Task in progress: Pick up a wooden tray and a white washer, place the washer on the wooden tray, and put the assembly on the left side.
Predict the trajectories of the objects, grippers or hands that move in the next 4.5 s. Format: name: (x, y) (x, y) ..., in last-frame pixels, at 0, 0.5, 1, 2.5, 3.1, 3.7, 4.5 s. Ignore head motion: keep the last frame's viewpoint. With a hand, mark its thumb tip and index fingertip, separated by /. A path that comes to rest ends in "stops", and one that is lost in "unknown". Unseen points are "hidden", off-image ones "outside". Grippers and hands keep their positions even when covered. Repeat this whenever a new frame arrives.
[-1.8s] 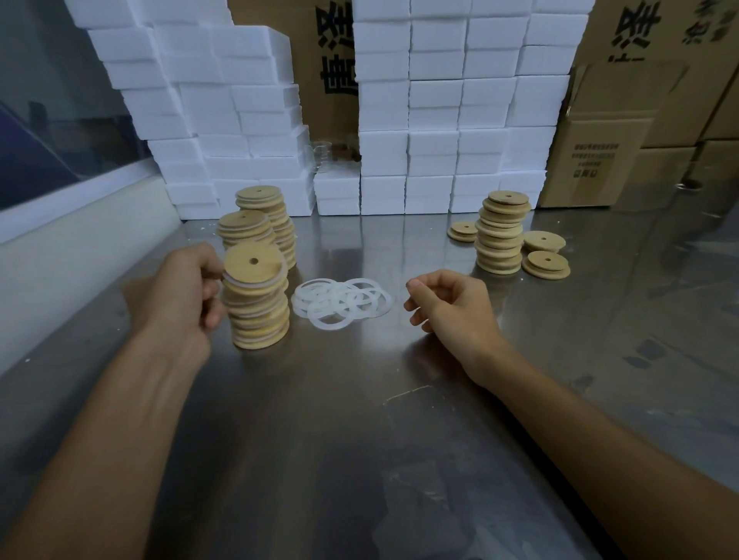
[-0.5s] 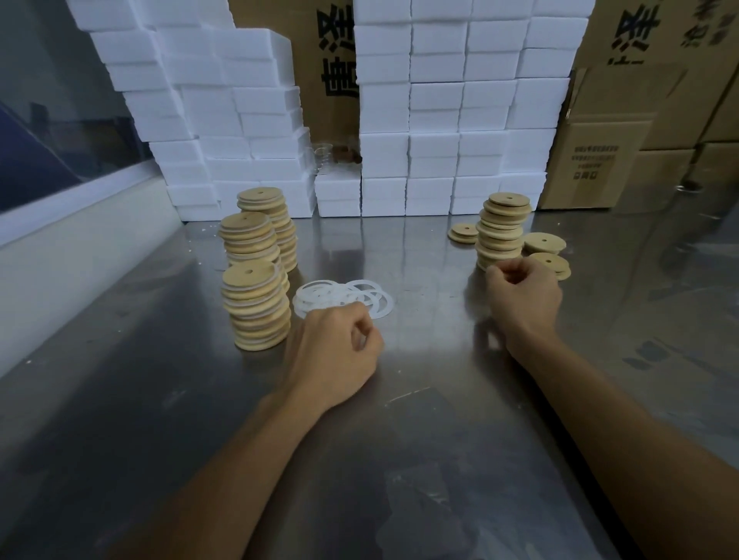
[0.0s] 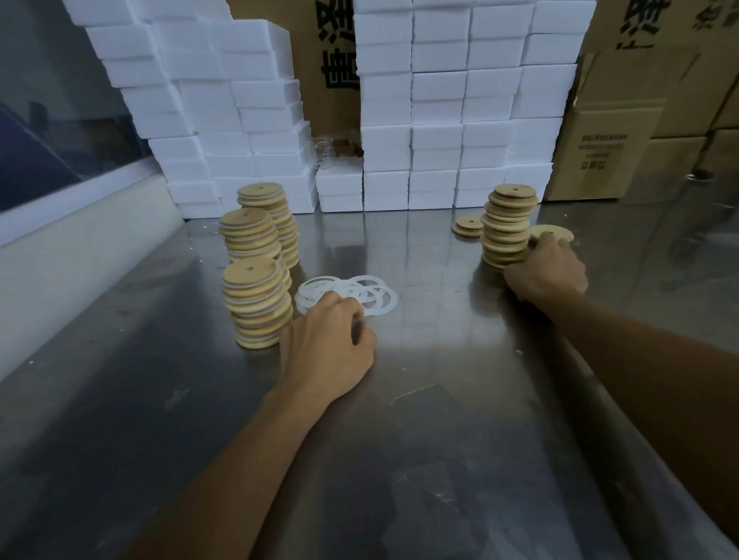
round wooden lid: hidden hidden hidden (413, 279) (395, 309) (387, 315) (387, 305)
left hand: (365, 316)/(361, 312) (362, 318)/(360, 322) (352, 314)/(357, 307) (370, 294)/(377, 307) (382, 286)/(375, 300) (371, 297)/(365, 298) (359, 288)/(357, 293)
right hand: (513, 269)/(539, 249) (508, 269)/(544, 254) (512, 266)/(537, 264) (411, 269)/(399, 281) (398, 277)/(390, 301) (398, 280)/(391, 285) (403, 282)/(405, 283)

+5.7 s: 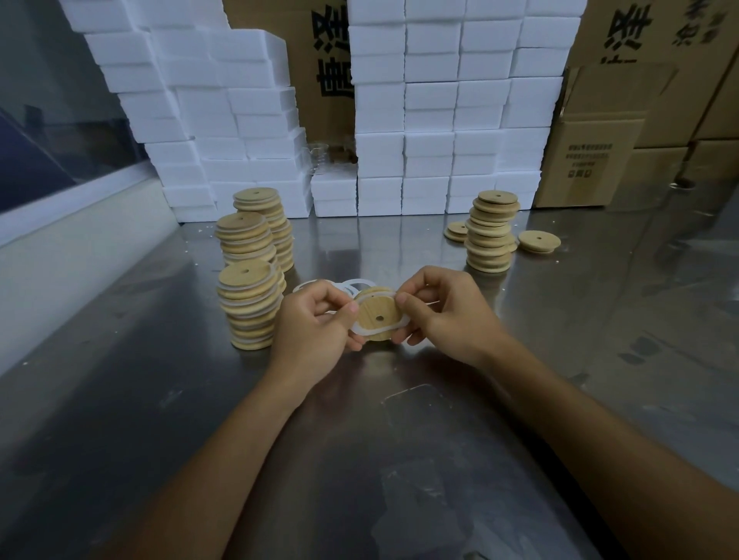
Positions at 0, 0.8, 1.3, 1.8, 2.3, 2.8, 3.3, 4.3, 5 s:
round wooden lid: (378, 313) (366, 317) (368, 302) (369, 305) (371, 306) (372, 302) (367, 291) (373, 308) (372, 301)
white ring washer: (378, 314) (366, 322) (369, 308) (372, 309) (374, 309) (375, 305) (371, 293) (375, 311) (372, 301)
left hand: (347, 305)/(348, 313) (380, 313)/(370, 317) (370, 296)/(368, 305) (388, 310)/(370, 313) (389, 305)/(366, 325) (388, 297)/(375, 319) (380, 289)/(372, 312) (385, 305)/(383, 318) (382, 295)/(382, 308)
right hand: (398, 296)/(401, 301) (387, 303)/(382, 299) (396, 295)/(394, 299) (396, 289)/(392, 290) (394, 287)/(389, 291) (394, 276)/(386, 296) (392, 281)/(385, 292) (392, 283)/(389, 289) (394, 274)/(385, 290)

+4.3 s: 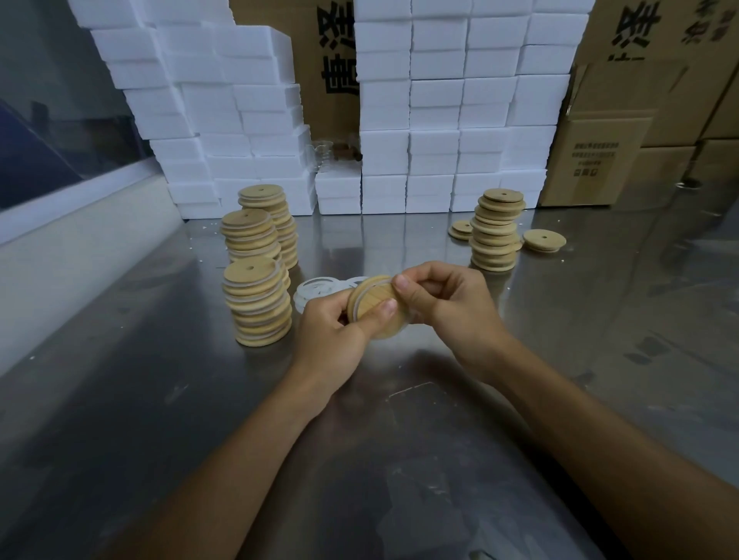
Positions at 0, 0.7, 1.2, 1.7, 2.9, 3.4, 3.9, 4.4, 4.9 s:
round wooden lid: (378, 306) (377, 299) (384, 304) (348, 255) (247, 262) stops
white ring washer: (380, 308) (377, 299) (385, 304) (348, 255) (247, 265) stops
round wooden lid: (502, 196) (502, 196) (502, 196) (502, 196) (502, 196) (502, 196) (502, 196) (493, 194) (444, 215)
left hand: (390, 302)/(388, 316) (387, 293)/(387, 306) (393, 307)/(390, 296) (346, 250)/(327, 245) (212, 240)/(219, 263) (371, 302)/(366, 301) (384, 312)/(373, 314) (385, 312)/(373, 309) (379, 313)/(372, 323)
right hand: (397, 281)/(394, 287) (400, 272)/(390, 288) (401, 275)/(401, 284) (397, 281)/(396, 289) (407, 284)/(408, 293) (436, 274)/(437, 282) (479, 191)/(517, 151) (478, 198)/(497, 188) (403, 202)/(436, 202)

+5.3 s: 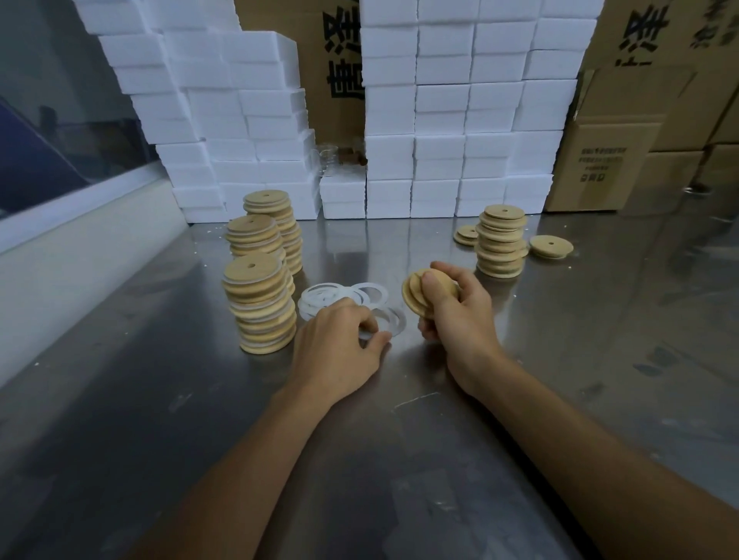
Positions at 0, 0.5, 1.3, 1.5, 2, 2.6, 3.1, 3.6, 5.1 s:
round wooden lid: (428, 292) (431, 290) (383, 312) (383, 311) (368, 316) (371, 315) (369, 315) (377, 314) (373, 304)
white ring washer: (381, 321) (381, 322) (379, 313) (379, 311) (369, 318) (372, 321) (370, 322) (377, 321) (373, 308)
left hand: (389, 326)/(378, 332) (378, 315)/(371, 320) (366, 292)/(357, 301) (367, 296)/(361, 302) (347, 301)/(353, 303) (350, 305)/(354, 310) (346, 308)/(353, 310) (356, 314)/(348, 307) (370, 290)/(375, 264)
right hand: (428, 273)/(431, 263) (432, 282)/(432, 260) (382, 288)/(368, 290) (387, 285)/(376, 288) (386, 296)/(385, 298) (389, 301)/(388, 305) (390, 302)/(388, 303) (394, 300)/(394, 303) (394, 288)/(392, 299)

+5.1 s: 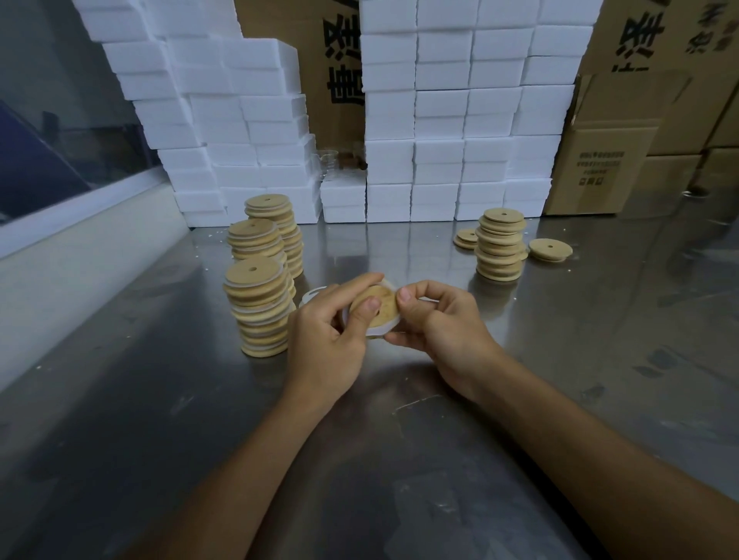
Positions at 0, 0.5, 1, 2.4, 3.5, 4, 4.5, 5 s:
round wooden lid: (374, 307) (370, 313) (376, 310) (376, 317) (368, 321) (373, 318) (376, 315) (381, 304)
left hand: (371, 294)/(376, 267) (380, 316)/(374, 308) (380, 314)/(373, 304) (388, 325)/(375, 311) (389, 326)/(374, 319) (395, 332)/(373, 319) (391, 321)/(372, 310) (357, 296)/(358, 275)
right hand: (394, 291)/(393, 303) (389, 298)/(391, 299) (398, 290)/(404, 298) (394, 290)/(400, 297) (377, 301)/(383, 307) (387, 294)/(394, 306) (396, 286)/(398, 301) (389, 292)/(396, 298)

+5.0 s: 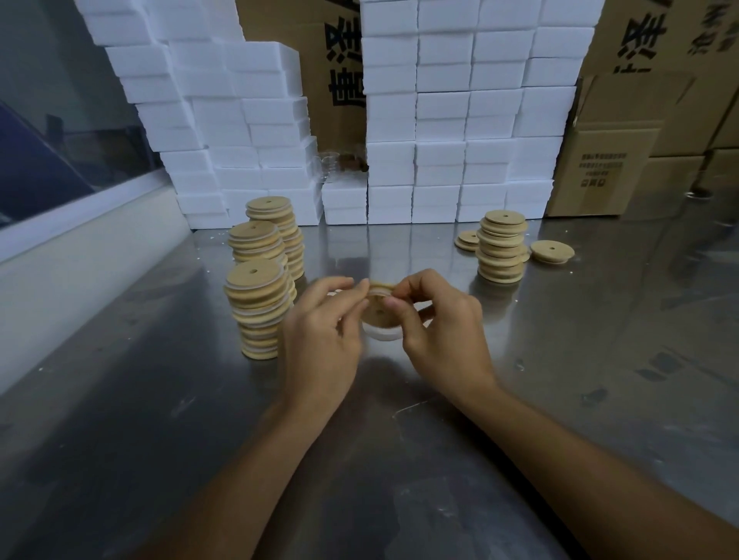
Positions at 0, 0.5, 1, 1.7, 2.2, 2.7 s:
round wooden lid: (381, 306) (386, 295) (379, 300) (374, 280) (363, 257) (260, 246)
white ring washer: (381, 309) (386, 299) (380, 304) (374, 280) (363, 257) (260, 246)
left hand: (357, 299)/(358, 277) (368, 308)/(367, 317) (352, 302)/(348, 315) (359, 299)/(369, 310) (331, 270)/(339, 292) (248, 273)/(259, 284)
right hand: (390, 295)/(397, 300) (403, 282)/(409, 287) (389, 303)/(394, 286) (388, 293)/(394, 299) (396, 288)/(393, 305) (394, 292)/(396, 312)

